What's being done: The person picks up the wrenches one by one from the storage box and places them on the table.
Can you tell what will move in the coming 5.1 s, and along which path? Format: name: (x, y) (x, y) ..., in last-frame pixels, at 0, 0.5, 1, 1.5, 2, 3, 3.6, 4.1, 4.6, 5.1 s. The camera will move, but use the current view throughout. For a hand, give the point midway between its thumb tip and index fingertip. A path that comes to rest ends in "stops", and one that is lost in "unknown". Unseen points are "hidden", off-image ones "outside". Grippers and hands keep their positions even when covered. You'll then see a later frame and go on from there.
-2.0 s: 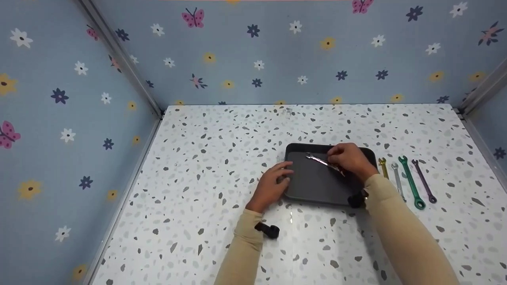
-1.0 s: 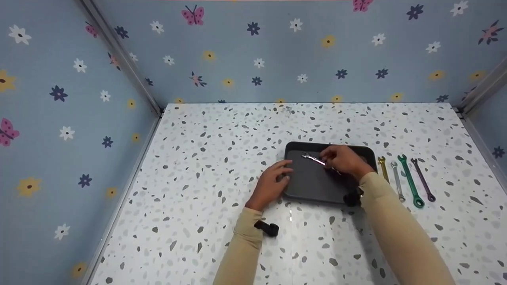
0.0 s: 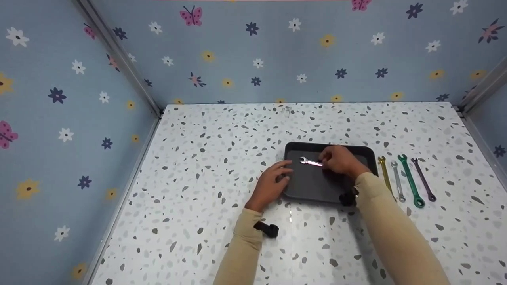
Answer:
large silver open-ended wrench: (321, 165) (322, 165) (322, 164) (322, 165) (321, 166) (321, 165) (322, 162) (325, 161) (328, 158) (330, 157)

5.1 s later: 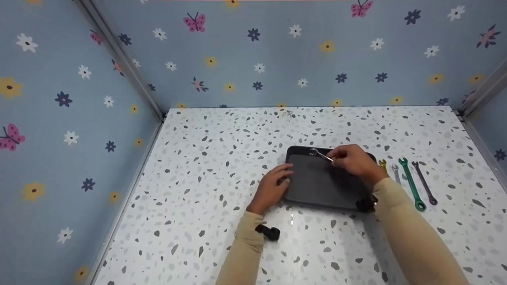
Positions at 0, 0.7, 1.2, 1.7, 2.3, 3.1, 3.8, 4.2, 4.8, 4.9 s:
large silver open-ended wrench: (331, 160) (332, 160) (337, 160) (342, 163) (347, 164) (365, 161) (379, 163) (385, 164) (393, 169) (395, 171)
right hand: (324, 157) (325, 156) (330, 156) (334, 158) (340, 156) (357, 152) (372, 153) (377, 155) (384, 160) (386, 161)

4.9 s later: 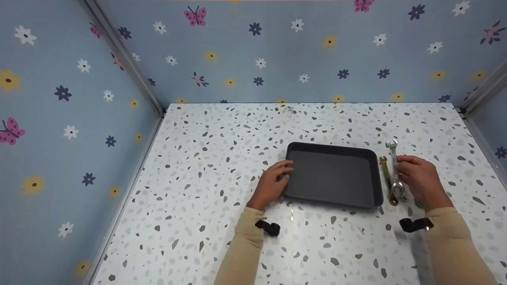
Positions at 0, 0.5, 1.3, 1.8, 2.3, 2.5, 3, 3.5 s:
large silver open-ended wrench: (395, 168) (404, 173) (417, 176) (432, 178) (437, 181) stops
right hand: (386, 157) (393, 164) (406, 167) (422, 169) (429, 172) (431, 171) stops

